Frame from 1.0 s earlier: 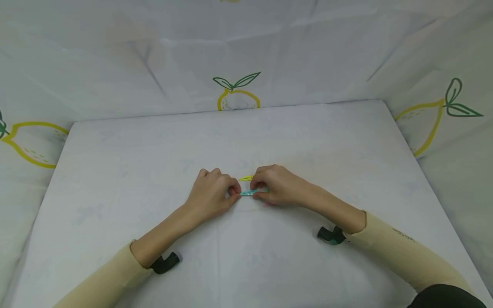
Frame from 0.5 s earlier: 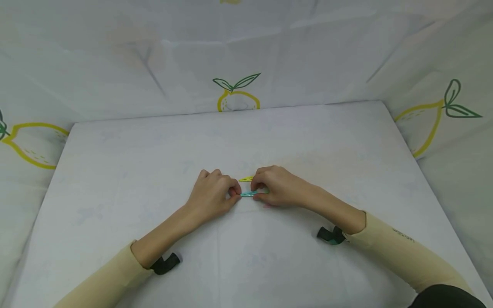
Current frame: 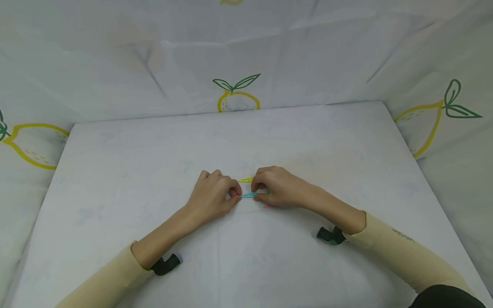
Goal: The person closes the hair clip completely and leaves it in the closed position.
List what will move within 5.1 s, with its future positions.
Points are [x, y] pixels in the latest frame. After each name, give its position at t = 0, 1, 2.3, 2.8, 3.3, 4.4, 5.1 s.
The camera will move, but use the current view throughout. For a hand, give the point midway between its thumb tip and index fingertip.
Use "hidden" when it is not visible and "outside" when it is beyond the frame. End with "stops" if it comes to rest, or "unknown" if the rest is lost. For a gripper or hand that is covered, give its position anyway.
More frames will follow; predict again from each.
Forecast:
left hand: [243, 198] [239, 194] [227, 191] [225, 192] [225, 193] [226, 194] [231, 193]
right hand: [261, 197] [252, 191] [238, 188] [235, 189] [235, 190] [236, 190] [239, 188]

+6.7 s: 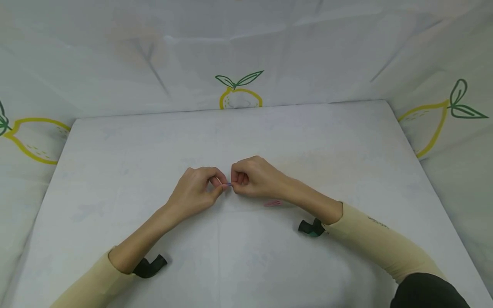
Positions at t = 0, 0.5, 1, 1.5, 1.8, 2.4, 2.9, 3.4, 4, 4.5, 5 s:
purple hair clip: [230, 184] [230, 184] [230, 183] [231, 182] [233, 180] [236, 181] [237, 181] [239, 182] [245, 186] [248, 190] [249, 196]
left hand: [229, 187] [231, 188] [232, 190] [233, 189] [233, 188] [234, 188] [236, 189] [236, 190] [239, 193] [241, 197] [243, 202]
right hand: [242, 186] [242, 185] [241, 185] [241, 185] [241, 183] [243, 185] [246, 186] [250, 186] [257, 189] [259, 194] [262, 200]

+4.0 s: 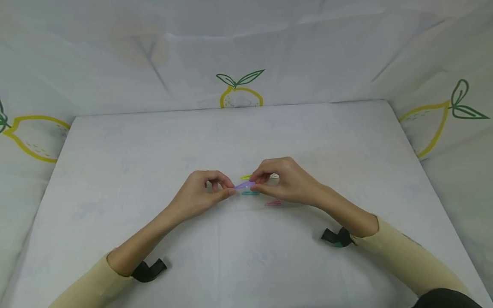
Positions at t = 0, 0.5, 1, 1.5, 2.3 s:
purple hair clip: [245, 186] [248, 189] [249, 196] [251, 201] [251, 204]
left hand: [239, 193] [241, 196] [243, 201] [244, 204] [244, 208]
right hand: [258, 188] [260, 193] [262, 199] [263, 204] [264, 207]

